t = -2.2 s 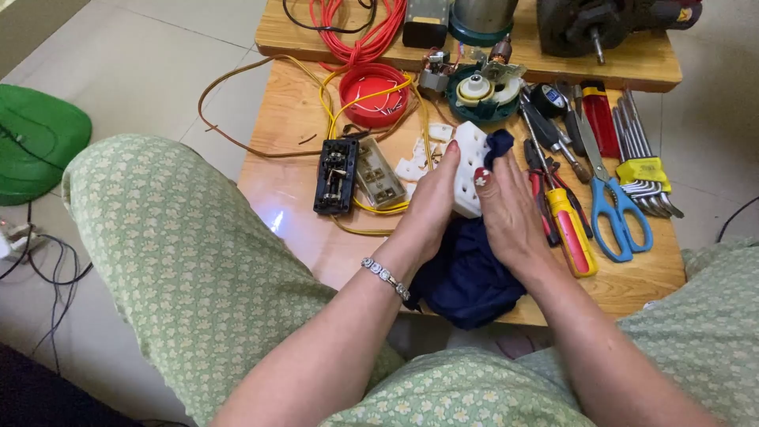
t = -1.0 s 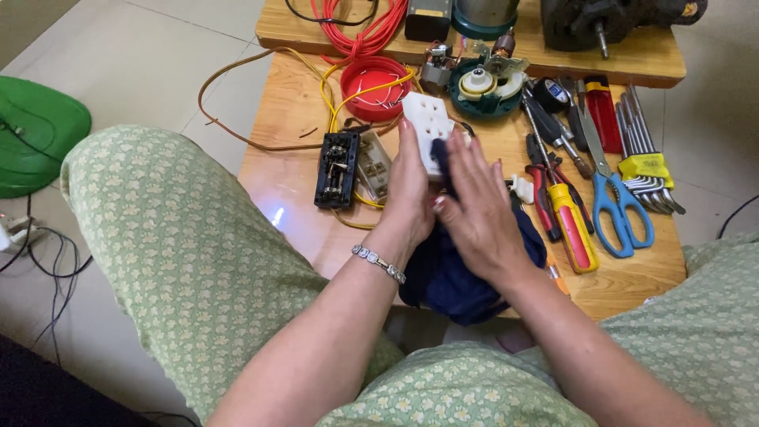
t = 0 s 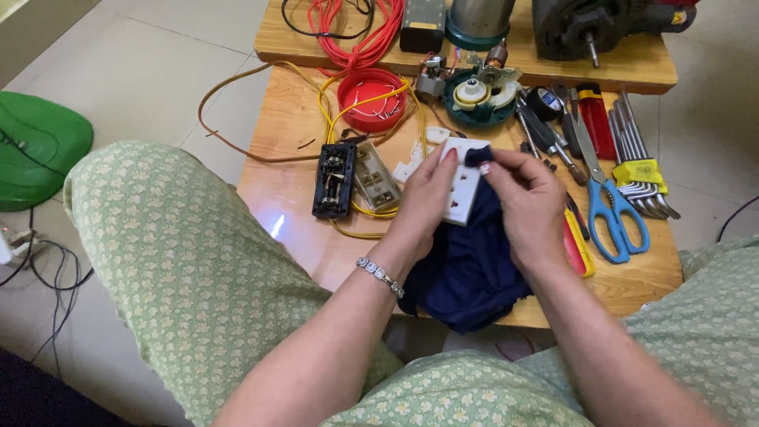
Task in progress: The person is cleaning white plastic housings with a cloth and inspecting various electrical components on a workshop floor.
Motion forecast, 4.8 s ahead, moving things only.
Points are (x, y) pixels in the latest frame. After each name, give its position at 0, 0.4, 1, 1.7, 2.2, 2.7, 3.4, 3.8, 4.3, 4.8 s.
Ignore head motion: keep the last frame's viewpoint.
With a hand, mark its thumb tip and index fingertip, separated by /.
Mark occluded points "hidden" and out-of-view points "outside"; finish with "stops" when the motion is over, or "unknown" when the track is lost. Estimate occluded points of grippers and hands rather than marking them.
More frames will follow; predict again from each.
white power socket cover: (463, 180) (458, 179) (446, 171) (469, 181) (433, 155) (467, 192) (460, 186) (457, 182) (445, 175) (458, 170)
left hand: (456, 149)/(449, 139) (438, 152)/(438, 155) (423, 150)/(431, 152) (453, 154)/(458, 159) (409, 141)/(404, 131) (455, 144)/(445, 148) (436, 147)/(434, 176) (435, 147)/(433, 179) (427, 139)/(427, 173) (435, 138)/(436, 172)
right hand: (483, 169)/(487, 155) (471, 173)/(475, 157) (461, 174)/(467, 160) (499, 154)/(508, 146) (452, 192)/(451, 187) (500, 182)/(482, 180) (485, 176)/(489, 161) (480, 171)/(481, 146) (470, 175)/(473, 140) (490, 165)/(494, 142)

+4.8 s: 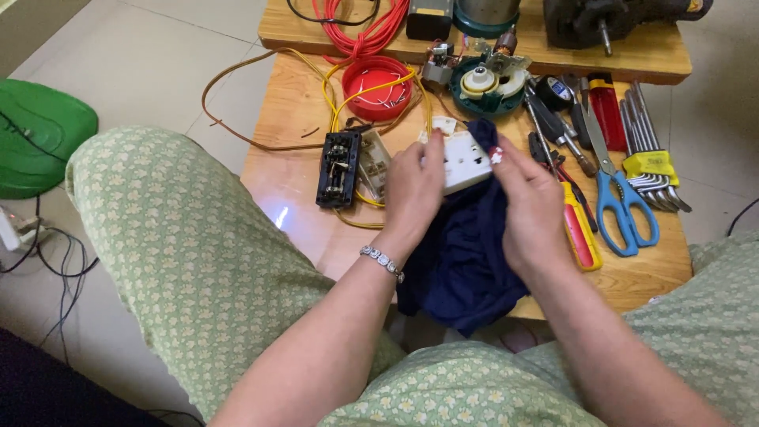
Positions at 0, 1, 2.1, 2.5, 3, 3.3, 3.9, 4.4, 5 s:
white power socket cover: (464, 163) (415, 133) (404, 133) (435, 153) (456, 152) (456, 167) (475, 168) (459, 150) (449, 137)
navy blue cloth: (463, 259) (460, 281) (459, 271) (464, 255) (458, 271) (470, 258) (470, 263) (458, 272) (454, 274)
left hand: (441, 130)/(442, 165) (399, 120)/(414, 127) (377, 120)/(403, 125) (393, 115)/(443, 123) (420, 112)/(475, 134) (441, 121)/(460, 148) (478, 134)/(487, 145) (446, 109)/(470, 133) (427, 113)/(455, 132)
right hand: (497, 157)/(502, 134) (419, 198)/(433, 145) (454, 193)/(452, 158) (489, 173)/(496, 144) (459, 173)/(449, 158) (506, 155)/(505, 140) (487, 167)/(503, 163) (464, 179)/(464, 165) (451, 190)/(448, 156)

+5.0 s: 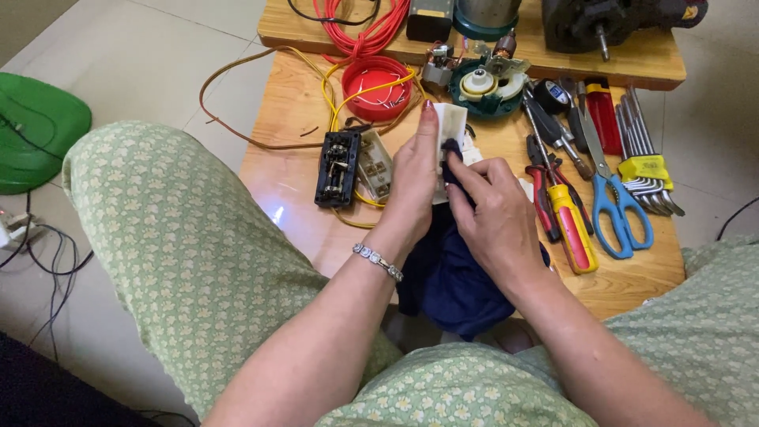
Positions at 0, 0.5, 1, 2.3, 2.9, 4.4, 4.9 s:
white power socket cover: (449, 136) (437, 127) (434, 121) (438, 170) (423, 174) (483, 182) (457, 195)
navy blue cloth: (453, 273) (454, 268) (452, 272) (454, 269) (452, 266) (469, 262) (466, 258)
left hand: (428, 111)/(455, 132) (407, 95)/(448, 106) (392, 86)/(447, 89) (425, 120)/(422, 125) (415, 117)/(427, 132) (493, 148)/(492, 131) (496, 161)/(485, 155)
right hand: (451, 189)/(448, 156) (454, 183)/(450, 175) (453, 180)/(448, 166) (467, 177)/(458, 157) (445, 187)/(435, 168) (498, 166)/(512, 133) (500, 168)/(491, 138)

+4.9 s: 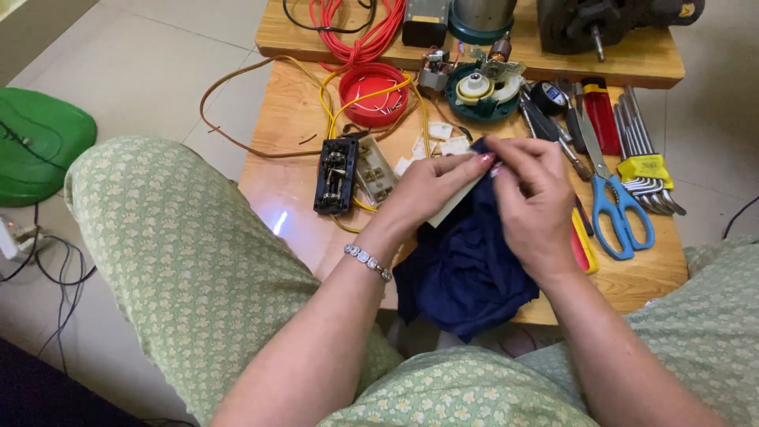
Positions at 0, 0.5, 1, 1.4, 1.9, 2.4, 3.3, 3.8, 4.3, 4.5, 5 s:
white power socket cover: (455, 198) (448, 200) (457, 195) (497, 145) (469, 125) (475, 159) (467, 158) (381, 135) (389, 134) (391, 135) (411, 130)
navy blue cloth: (465, 261) (465, 260) (466, 260) (462, 263) (456, 266) (469, 253) (464, 273) (466, 253) (517, 225) (561, 199) (603, 211)
left hand: (493, 164)/(483, 157) (484, 162)/(476, 172) (501, 161)/(486, 160) (495, 150)/(487, 132) (457, 113)/(470, 99) (464, 107)/(473, 131) (483, 180)/(493, 124) (418, 176)/(415, 134) (398, 172)/(408, 139) (407, 177)/(424, 142) (436, 162)/(441, 155)
right hand: (497, 170)/(487, 141) (489, 169)/(487, 137) (497, 168)/(492, 161) (485, 178)/(477, 182) (457, 189)/(451, 197) (521, 166)/(517, 167) (471, 192)/(470, 203) (482, 181)/(483, 194) (578, 141)/(549, 137) (603, 130)/(575, 129) (666, 149)/(644, 152)

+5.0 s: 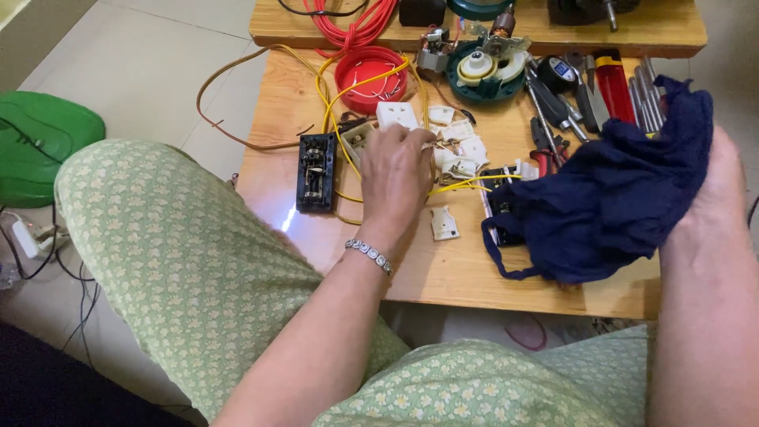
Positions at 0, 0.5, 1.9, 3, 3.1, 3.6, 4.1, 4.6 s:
white power socket cover: (397, 119) (396, 121) (345, 131) (347, 133) stops
navy blue cloth: (605, 196) (576, 203) (556, 206) (550, 210) (560, 203) (596, 205) (586, 247) (577, 246)
small white plug piece: (527, 170) (527, 170) (527, 170) (527, 170) (527, 170) (527, 170) (527, 170) (488, 154)
left hand: (427, 151)/(432, 143) (421, 160)/(416, 125) (412, 163)/(400, 149) (426, 173)/(394, 153) (424, 173)/(397, 154) (488, 181)/(479, 162) (500, 178)/(495, 152) (494, 163)/(473, 148)
right hand: (671, 127)/(648, 131) (660, 114)/(647, 119) (625, 112)/(612, 117) (622, 108)/(609, 99) (644, 95)/(633, 90) (678, 96)/(674, 91) (570, 181)/(579, 188) (562, 181)/(570, 190)

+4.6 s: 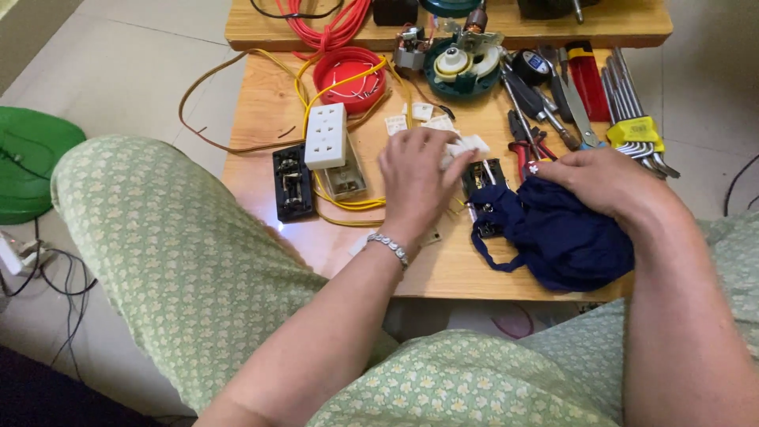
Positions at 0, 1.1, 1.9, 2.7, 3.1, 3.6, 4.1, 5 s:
navy blue cloth: (560, 235) (571, 231) (527, 222) (533, 255) (538, 269) (538, 269) (538, 269) (541, 236)
black socket base with brass contacts: (485, 190) (477, 186) (425, 159) (376, 134) (371, 137) (374, 142) (368, 143) (392, 137)
small orange-handled screwdriver: (552, 273) (552, 273) (552, 273) (552, 273) (464, 204) (489, 176) (490, 175) hidden
small white plug piece: (470, 147) (442, 138) (442, 138) (442, 138) (442, 138) (442, 138) (442, 138) hidden
left hand: (474, 155)/(454, 141) (447, 167)/(450, 160) (404, 122)/(454, 124) (341, 104)/(383, 109) (341, 101)/(381, 108) (347, 107)/(386, 119) (346, 112)/(391, 118) (378, 105)/(427, 107)
right hand: (542, 172)/(551, 180) (462, 208)/(511, 184) (504, 165)/(513, 155) (502, 142)/(507, 138) (472, 218)/(483, 206) (479, 195)/(509, 197) (490, 192)/(516, 200) (518, 164)/(512, 131)

